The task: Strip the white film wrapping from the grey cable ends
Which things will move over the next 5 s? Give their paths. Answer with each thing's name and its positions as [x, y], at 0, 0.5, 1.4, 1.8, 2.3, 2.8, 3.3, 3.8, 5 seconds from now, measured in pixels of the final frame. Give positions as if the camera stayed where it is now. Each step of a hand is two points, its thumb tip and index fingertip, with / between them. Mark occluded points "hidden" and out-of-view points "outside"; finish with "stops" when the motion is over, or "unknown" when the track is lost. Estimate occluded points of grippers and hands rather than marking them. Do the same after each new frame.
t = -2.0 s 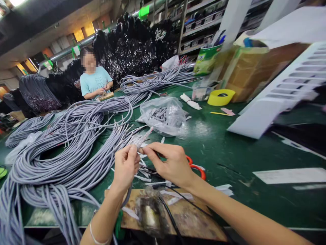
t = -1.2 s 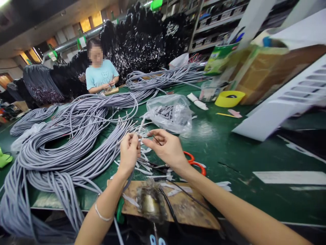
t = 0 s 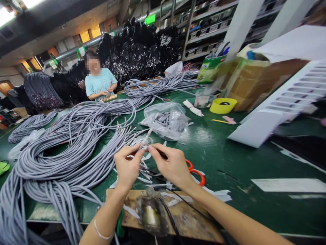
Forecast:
grey cable with film-wrapped end: [141, 146] [145, 147] [144, 144] [137, 144] [138, 144] [140, 144] [140, 145] [140, 144] [131, 143]
thin black pick tool: [162, 154] [162, 154] [160, 144] hidden hidden hidden hidden hidden hidden
strip of white film: [148, 134] [155, 141] [151, 135] [141, 132] [144, 133] [146, 132] [147, 132] [147, 133] [135, 132]
left hand: [143, 149]/[145, 145] [141, 151]/[148, 149] [145, 148]/[147, 148] [140, 143]/[142, 150] [142, 143]/[145, 151] [143, 144]/[144, 154] [142, 144]/[141, 156] [143, 144]/[140, 159] [135, 142]/[136, 146]
right hand: [150, 146]/[148, 155] [150, 148]/[147, 154] [139, 144]/[144, 143] [155, 131]/[154, 140] [148, 139]/[148, 145] [151, 139]/[151, 144] [151, 139]/[152, 145] [151, 140]/[152, 146] [135, 152]/[143, 146]

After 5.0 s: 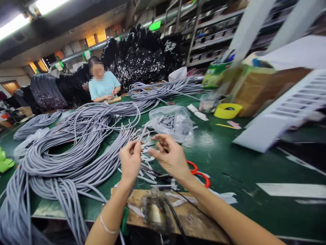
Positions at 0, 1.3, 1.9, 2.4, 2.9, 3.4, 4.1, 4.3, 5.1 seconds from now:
grey cable with film-wrapped end: [139, 142] [150, 147] [150, 151] [150, 150] [150, 151] [153, 150] [155, 149] [148, 150] [137, 145]
thin black pick tool: hidden hidden hidden hidden hidden [176, 146] [173, 140] [178, 140] hidden
strip of white film: [143, 131] [164, 139] [163, 138] [164, 139] [165, 139] [166, 138] [169, 136] [159, 136] [136, 128]
left hand: [143, 141]/[143, 145] [146, 149]/[150, 151] [151, 152]/[152, 149] [151, 151]/[153, 148] [153, 152]/[151, 149] [154, 150]/[160, 148] [159, 148]/[143, 151] [158, 150]/[143, 144] [139, 143]/[134, 140]
right hand: [144, 150]/[150, 145] [161, 144]/[160, 147] [159, 142]/[161, 152] [162, 144]/[163, 150] [161, 144]/[160, 151] [162, 140]/[164, 152] [161, 143]/[155, 127] [154, 144]/[154, 134] [148, 140]/[152, 128]

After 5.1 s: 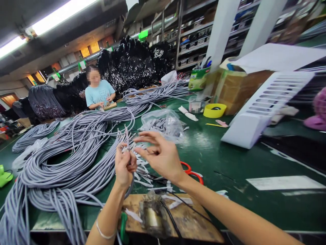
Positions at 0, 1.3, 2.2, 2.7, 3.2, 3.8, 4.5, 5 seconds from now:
grey cable with film-wrapped end: [128, 151] [134, 166] [122, 161] [141, 159] [144, 160] [140, 153] [136, 162] [137, 163]
thin black pick tool: hidden [147, 172] [145, 170] [155, 153] [156, 153] [157, 153] [171, 147] [169, 153]
strip of white film: [127, 135] [131, 144] [118, 137] [146, 142] [148, 145] [148, 144] [147, 147] [148, 152]
left hand: [130, 149]/[127, 147] [116, 145]/[122, 149] [117, 141]/[120, 146] [142, 150]/[145, 160] [144, 151]/[148, 158] [144, 154]/[144, 154] [138, 149]/[139, 154] [146, 157]/[151, 155]
right hand: [137, 146]/[140, 135] [138, 157]/[132, 159] [140, 163]/[135, 172] [143, 147]/[142, 152] [148, 140]/[148, 144] [146, 148]/[147, 155] [154, 140]/[153, 148] [152, 147]/[165, 160]

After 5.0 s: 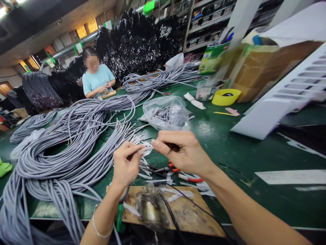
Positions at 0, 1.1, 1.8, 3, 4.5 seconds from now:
grey cable with film-wrapped end: [134, 156] [131, 153] [127, 153] [126, 153] [135, 158]
thin black pick tool: [172, 146] [169, 141] hidden hidden [155, 141]
left hand: [145, 149]/[150, 147] [137, 149]/[141, 143] [131, 148]/[135, 143] [132, 146]/[136, 145] [144, 154]/[147, 155]
right hand: [153, 139]/[167, 154] [147, 135]/[150, 145] [150, 137]/[150, 142] [150, 139]/[151, 144] [141, 149]/[148, 152]

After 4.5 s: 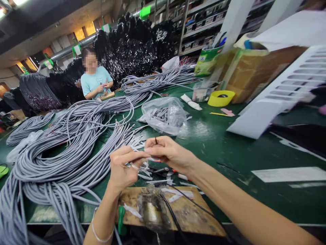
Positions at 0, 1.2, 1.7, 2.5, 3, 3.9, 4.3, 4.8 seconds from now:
grey cable with film-wrapped end: [137, 159] [130, 150] [129, 151] [132, 152] [150, 172] [134, 151] [133, 154] [132, 154]
thin black pick tool: [156, 142] [159, 154] [158, 155] [159, 152] [158, 150] [155, 145] [159, 142] [162, 140]
strip of white film: hidden [140, 147] [141, 145] [143, 143] [163, 142] hidden hidden hidden
left hand: [145, 154]/[148, 156] [133, 148]/[136, 146] [136, 146]/[139, 145] [136, 148]/[141, 146] [153, 162]/[161, 165] [135, 143]/[135, 160] [133, 141]/[141, 151] [137, 143]/[142, 148]
right hand: [143, 149]/[149, 153] [144, 146]/[142, 151] [144, 146]/[140, 138] [150, 139]/[146, 144] [154, 130]/[155, 134] [138, 147]/[142, 148] [140, 142]/[140, 137] [149, 139]/[151, 144]

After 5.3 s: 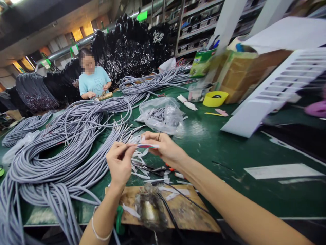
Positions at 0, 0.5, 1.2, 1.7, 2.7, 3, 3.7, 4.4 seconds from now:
grey cable with film-wrapped end: [130, 148] [127, 146] [140, 151] [129, 152] [122, 151] [128, 151] [130, 152] [126, 151]
thin black pick tool: [159, 137] [160, 139] [162, 142] [157, 145] hidden hidden hidden hidden
small dark snips: [144, 168] [144, 168] [144, 168] [144, 168] [138, 148] [139, 148] [144, 141] [142, 153]
left hand: [134, 146]/[137, 145] [130, 142]/[137, 146] [141, 152]/[148, 147] [136, 141]/[134, 138] [129, 151]/[132, 159] [136, 152]/[141, 163] [133, 152]/[145, 158] [128, 139]/[127, 145]
right hand: [140, 141]/[143, 145] [146, 136]/[150, 141] [147, 140]/[154, 150] [152, 151]/[152, 147] [139, 144]/[136, 149] [141, 143]/[139, 154] [145, 139]/[149, 152] [151, 146]/[149, 146]

